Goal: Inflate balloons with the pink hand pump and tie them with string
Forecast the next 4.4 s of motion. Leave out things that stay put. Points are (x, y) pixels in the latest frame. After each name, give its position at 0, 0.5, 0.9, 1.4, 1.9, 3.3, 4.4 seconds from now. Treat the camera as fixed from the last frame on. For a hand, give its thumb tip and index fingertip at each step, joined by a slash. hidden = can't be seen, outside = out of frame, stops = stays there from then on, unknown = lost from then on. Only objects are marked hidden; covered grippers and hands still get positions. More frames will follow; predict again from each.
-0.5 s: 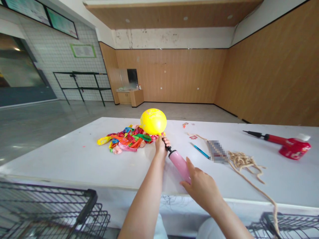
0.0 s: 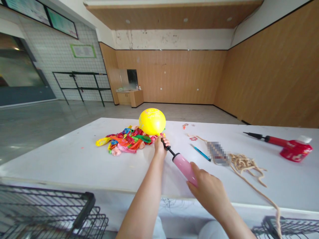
yellow printed balloon: (152, 121) (152, 121) (153, 120) (152, 120) (155, 121) (150, 115) (136, 118)
pink hand pump: (184, 167) (183, 172) (181, 165) (185, 172) (179, 160) (197, 159) (194, 161)
right hand: (194, 181)/(191, 164) (193, 190)/(191, 168) (187, 177)/(189, 162) (196, 191)/(194, 169) (185, 172)/(187, 157) (213, 173)/(209, 167) (206, 176)/(201, 157)

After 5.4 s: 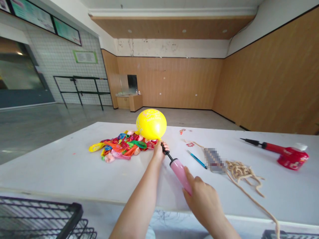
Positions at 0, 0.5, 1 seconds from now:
pink hand pump: (179, 172) (175, 170) (170, 162)
right hand: (190, 189)/(185, 169) (182, 185)/(182, 164) (175, 174)/(175, 157)

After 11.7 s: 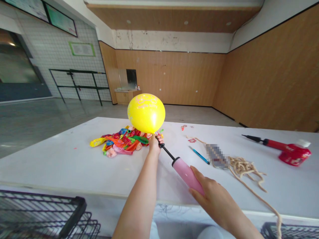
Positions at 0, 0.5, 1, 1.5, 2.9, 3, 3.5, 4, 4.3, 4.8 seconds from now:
yellow printed balloon: (146, 113) (147, 113) (148, 113) (158, 115) (153, 115) (154, 115) (154, 116) (141, 114) (139, 114) (146, 115)
pink hand pump: (184, 173) (173, 157) (176, 166) (181, 169) (190, 168) (189, 167) (185, 164) (185, 153) (186, 153) (191, 156)
right hand: (194, 189)/(191, 168) (175, 167)/(178, 152) (173, 158)/(172, 158) (170, 146)/(169, 150) (177, 145)/(174, 150) (178, 145)/(176, 149) (172, 153)/(172, 150) (172, 146)/(170, 141) (171, 148)/(170, 141) (170, 144)/(168, 142)

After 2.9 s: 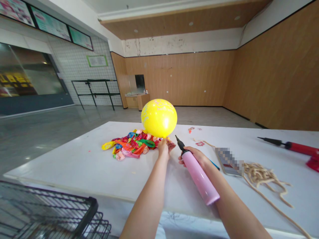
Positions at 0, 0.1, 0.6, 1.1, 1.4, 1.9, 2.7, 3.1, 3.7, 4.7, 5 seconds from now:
yellow printed balloon: (159, 118) (159, 118) (159, 119) (147, 118) (145, 118) (151, 118) (170, 115) (178, 109) (174, 119) (168, 118) (165, 121)
pink hand pump: (197, 173) (196, 172) (192, 169) (191, 156) (192, 157) (186, 155) stops
long beige string: (259, 193) (259, 193) (259, 193) (259, 193) (259, 193) (259, 193) (259, 193) (259, 193) (259, 193) (259, 193) (212, 144)
left hand: (167, 138)/(168, 139) (167, 138)/(167, 139) (158, 139)/(159, 144) (158, 141)/(158, 145) (158, 140)/(158, 145) (160, 140)/(160, 145) (176, 144)/(176, 152) (175, 142)/(175, 146) (177, 147)/(176, 147) (172, 144)/(172, 146) (173, 144)/(172, 145)
right hand: (183, 148)/(181, 154) (185, 148)/(182, 153) (179, 157)/(179, 153) (179, 148)/(176, 144) (177, 151)/(177, 143) (176, 147)/(174, 144) (173, 143)/(176, 148) (173, 143)/(175, 144) (172, 142)/(176, 145) (182, 137)/(182, 142) (202, 133)/(201, 135)

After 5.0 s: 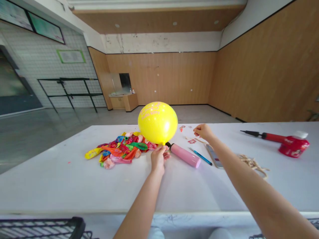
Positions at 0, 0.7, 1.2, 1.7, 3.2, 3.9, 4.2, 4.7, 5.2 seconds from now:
yellow printed balloon: (158, 123) (155, 123) (158, 123) (155, 123) (158, 123) (171, 121) (177, 121) (172, 121) (167, 122)
long beige string: (204, 142) (209, 153) (209, 182) (182, 177) (185, 181) (181, 180) (181, 179) (179, 179) (177, 174)
left hand: (167, 146)/(166, 147) (166, 146)/(166, 147) (167, 146)/(166, 148) (167, 147)/(165, 146) (172, 151)/(172, 156) (170, 148)/(171, 152) (170, 147)/(170, 149) (167, 148)/(166, 149) (166, 145)/(166, 147)
right hand: (194, 131)/(193, 134) (191, 138)/(193, 138) (168, 131)/(171, 131) (168, 140)/(170, 141) (165, 136)/(162, 136) (173, 145)/(170, 145) (170, 152)/(169, 152) (167, 149)/(167, 151) (168, 148)/(168, 151)

